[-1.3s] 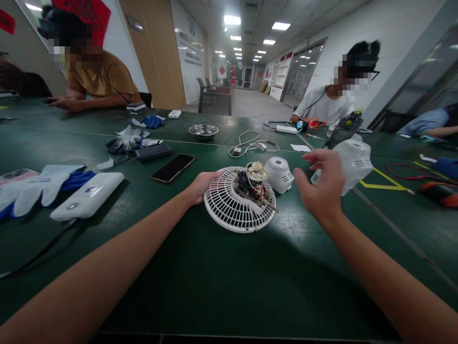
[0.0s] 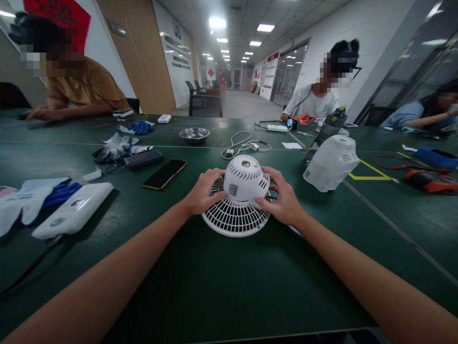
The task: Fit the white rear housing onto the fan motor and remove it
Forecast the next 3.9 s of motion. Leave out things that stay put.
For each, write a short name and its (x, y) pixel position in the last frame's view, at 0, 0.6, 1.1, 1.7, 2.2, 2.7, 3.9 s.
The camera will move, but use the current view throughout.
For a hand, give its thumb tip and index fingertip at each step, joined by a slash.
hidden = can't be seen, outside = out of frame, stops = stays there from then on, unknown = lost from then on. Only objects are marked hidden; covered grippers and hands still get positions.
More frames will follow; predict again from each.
white fan grille with motor: (236, 209) (236, 217) (235, 221) (236, 222) (235, 221) (236, 219) (240, 221)
white vented rear housing with QR sticker: (245, 178) (246, 183) (245, 185) stops
left hand: (228, 191)/(232, 178) (235, 203)/(233, 184) (234, 206)/(235, 186) (237, 206)/(235, 189) (236, 206)/(237, 188) (237, 203)/(236, 176) (239, 216)/(235, 165)
right hand: (257, 198)/(260, 169) (255, 203)/(256, 168) (254, 206)/(255, 169) (257, 207)/(255, 170) (255, 207)/(253, 172) (251, 211)/(258, 166) (258, 213)/(254, 174)

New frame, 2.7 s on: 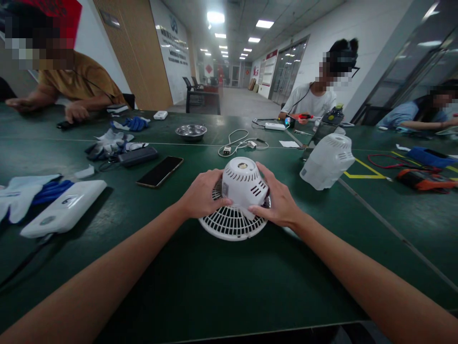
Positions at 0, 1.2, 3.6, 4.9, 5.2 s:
white fan grille with motor: (233, 216) (236, 219) (235, 185) stops
white vented rear housing with QR sticker: (244, 183) (243, 186) (262, 179) (286, 177) (286, 177)
stack of white rear housings: (327, 161) (327, 161) (327, 161) (317, 145) (315, 142)
left hand: (233, 201)/(233, 173) (235, 214)/(232, 162) (220, 178)/(217, 178) stops
right hand: (248, 208)/(255, 163) (254, 210)/(250, 171) (263, 181)/(268, 168) unknown

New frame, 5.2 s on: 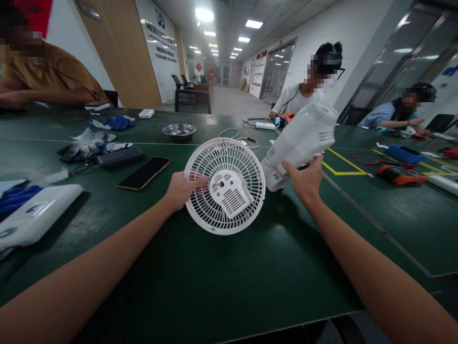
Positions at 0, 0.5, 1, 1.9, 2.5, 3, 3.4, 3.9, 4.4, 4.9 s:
white fan grille with motor: (225, 186) (226, 186) (225, 186) (225, 186) (226, 186) (225, 185) (227, 176) (217, 199) stops
stack of white rear housings: (301, 140) (297, 146) (299, 150) (303, 159) stops
white vented rear housing: hidden hidden hidden (272, 153) (261, 172) (257, 169) (257, 169) (257, 169) (256, 170) (262, 166)
left hand: (208, 179)/(204, 178) (208, 179)/(205, 178) (207, 179)/(204, 177) (208, 179)/(204, 177) (208, 178)/(205, 177) (204, 176)/(202, 176) (191, 165)/(198, 169) (186, 161)/(199, 175) (201, 176)/(207, 177) (201, 176)/(208, 177)

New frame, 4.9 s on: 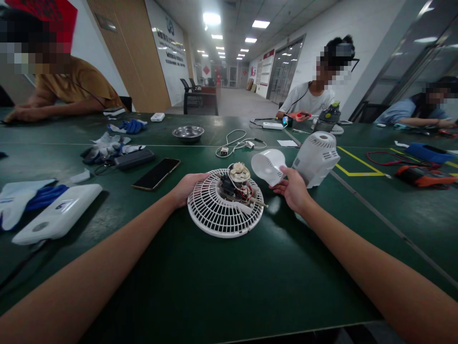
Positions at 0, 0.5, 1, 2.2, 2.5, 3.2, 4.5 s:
white fan grille with motor: (226, 202) (224, 206) (227, 209) (229, 221) (231, 217) (234, 219) (229, 201)
white vented rear housing: (270, 167) (241, 172) (240, 182) (239, 187) (242, 184) (237, 185) (243, 178)
left hand: (210, 177)/(216, 178) (211, 177)/(216, 179) (213, 179)/(217, 170) (230, 208)/(233, 183) (229, 202)/(231, 180) (229, 213)/(229, 162) (205, 170)/(210, 172)
right hand: (280, 167)/(280, 169) (249, 197)/(264, 162) (249, 202)/(254, 166) (245, 207)/(250, 171) (246, 206)/(254, 173) (247, 213)/(247, 168) (262, 192)/(261, 161)

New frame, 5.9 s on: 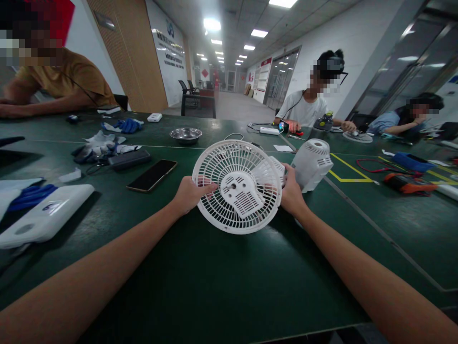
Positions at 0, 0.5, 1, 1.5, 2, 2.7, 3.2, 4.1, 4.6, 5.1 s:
white fan grille with motor: (237, 187) (231, 182) (230, 182) (231, 182) (231, 182) (231, 182) (231, 181) (232, 182) (244, 183) (227, 204)
stack of white rear housings: (311, 165) (310, 163) (318, 154) (289, 158) (314, 160) (316, 159) (311, 165) stops
white vented rear housing: (271, 176) (279, 183) (279, 183) (279, 183) hidden hidden hidden hidden hidden hidden
white vented rear housing: hidden hidden hidden hidden hidden (330, 145) (310, 153) (262, 173) stops
left hand: (216, 186)/(214, 186) (213, 184)/(209, 182) (213, 184)/(210, 183) (213, 184)/(210, 182) (213, 184)/(211, 182) (213, 184)/(211, 182) (213, 184)/(211, 182) (213, 182)/(209, 181) (195, 165)/(205, 179) (210, 179)/(215, 182)
right hand: (265, 184)/(276, 164) (296, 171)/(311, 153) (305, 166)/(329, 161) (276, 174)/(297, 162) (310, 166)/(332, 156) (317, 162)/(344, 150) unknown

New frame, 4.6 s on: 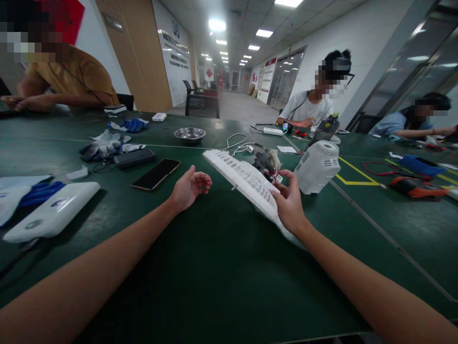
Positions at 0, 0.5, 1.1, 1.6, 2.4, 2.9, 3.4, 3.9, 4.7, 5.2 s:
white fan grille with motor: (247, 183) (230, 204) (230, 204) (229, 210) (230, 226) (230, 227) (231, 227) (231, 223) (237, 224) (236, 223)
white vented rear housing: (266, 174) (266, 174) (271, 173) (246, 177) (242, 189) stops
left hand: (198, 165)/(208, 178) (213, 179)/(217, 182) (215, 179)/(218, 181) (215, 180)/(217, 174) (229, 209)/(231, 187) (230, 208)/(232, 186) (230, 209)/(233, 186) (229, 206)/(231, 184) (232, 215)/(232, 166) (231, 218)/(232, 171)
right hand: (265, 190)/(277, 175) (259, 197)/(265, 178) (280, 175)/(282, 172) (255, 198)/(266, 167) (247, 212)/(251, 171) (247, 209)/(251, 171) (245, 210)/(250, 172) (246, 213)/(255, 180) (250, 216)/(251, 172) (249, 219)/(252, 172)

